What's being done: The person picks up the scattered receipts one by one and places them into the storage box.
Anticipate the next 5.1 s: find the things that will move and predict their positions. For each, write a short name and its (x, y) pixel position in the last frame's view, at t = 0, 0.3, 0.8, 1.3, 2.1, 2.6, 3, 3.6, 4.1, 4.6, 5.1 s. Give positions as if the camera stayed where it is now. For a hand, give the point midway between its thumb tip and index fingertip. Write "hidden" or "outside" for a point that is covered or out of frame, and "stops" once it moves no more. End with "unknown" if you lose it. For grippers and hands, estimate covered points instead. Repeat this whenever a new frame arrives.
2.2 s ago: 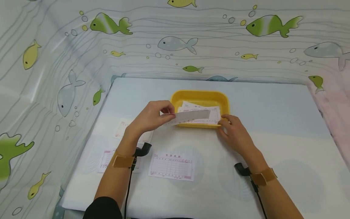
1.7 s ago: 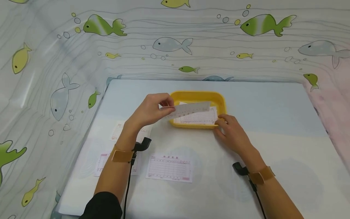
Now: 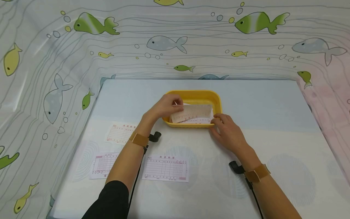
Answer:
white receipt with red print: (191, 113) (190, 112) (192, 114) (192, 114) (198, 116) stops
white receipt with red print: (122, 134) (122, 134) (122, 134) (122, 134) (122, 134) (122, 134) (122, 134) (122, 134) (122, 134) (133, 140) (132, 140)
left hand: (179, 108) (180, 109) (182, 109) (183, 106) (170, 104) (161, 107) (149, 115) (139, 125) (138, 130) (137, 131) (133, 130)

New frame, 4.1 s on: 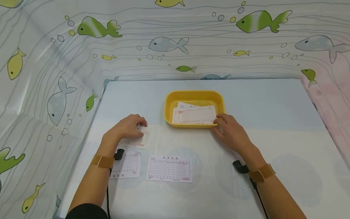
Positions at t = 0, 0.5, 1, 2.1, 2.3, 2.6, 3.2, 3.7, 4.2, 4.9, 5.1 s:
white receipt with red print: (135, 140) (135, 140) (134, 141) (140, 132) (143, 130) (146, 128) (156, 123) (160, 117) (172, 113) (184, 113) (186, 113)
left hand: (140, 131) (140, 132) (136, 131) (145, 119) (147, 118) (151, 114) (160, 108) (166, 104) (180, 100) (190, 100) (192, 100)

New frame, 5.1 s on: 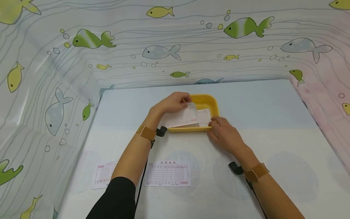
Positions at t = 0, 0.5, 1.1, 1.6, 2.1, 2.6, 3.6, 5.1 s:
white receipt with red print: (180, 117) (187, 117) (193, 117) stops
left hand: (186, 104) (193, 104) (198, 106) (197, 108) (188, 111) (174, 124) (157, 141) (162, 162)

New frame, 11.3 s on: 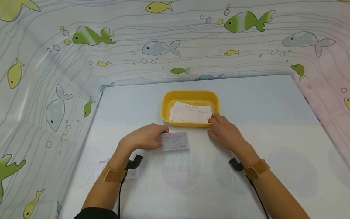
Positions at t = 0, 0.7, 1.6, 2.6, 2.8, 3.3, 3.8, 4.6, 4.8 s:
white receipt with purple grid: (168, 142) (169, 138) (174, 129) (181, 118) (181, 117) (186, 111) stops
left hand: (160, 140) (162, 136) (168, 127) (177, 116) (178, 115) (181, 109) (184, 109) (187, 105) (187, 107)

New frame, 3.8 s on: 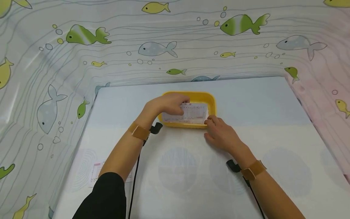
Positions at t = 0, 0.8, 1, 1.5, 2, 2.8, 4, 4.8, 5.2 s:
left hand: (181, 110) (184, 106) (184, 109) (181, 112) (179, 110) (171, 112) (154, 119) (149, 125) (144, 133)

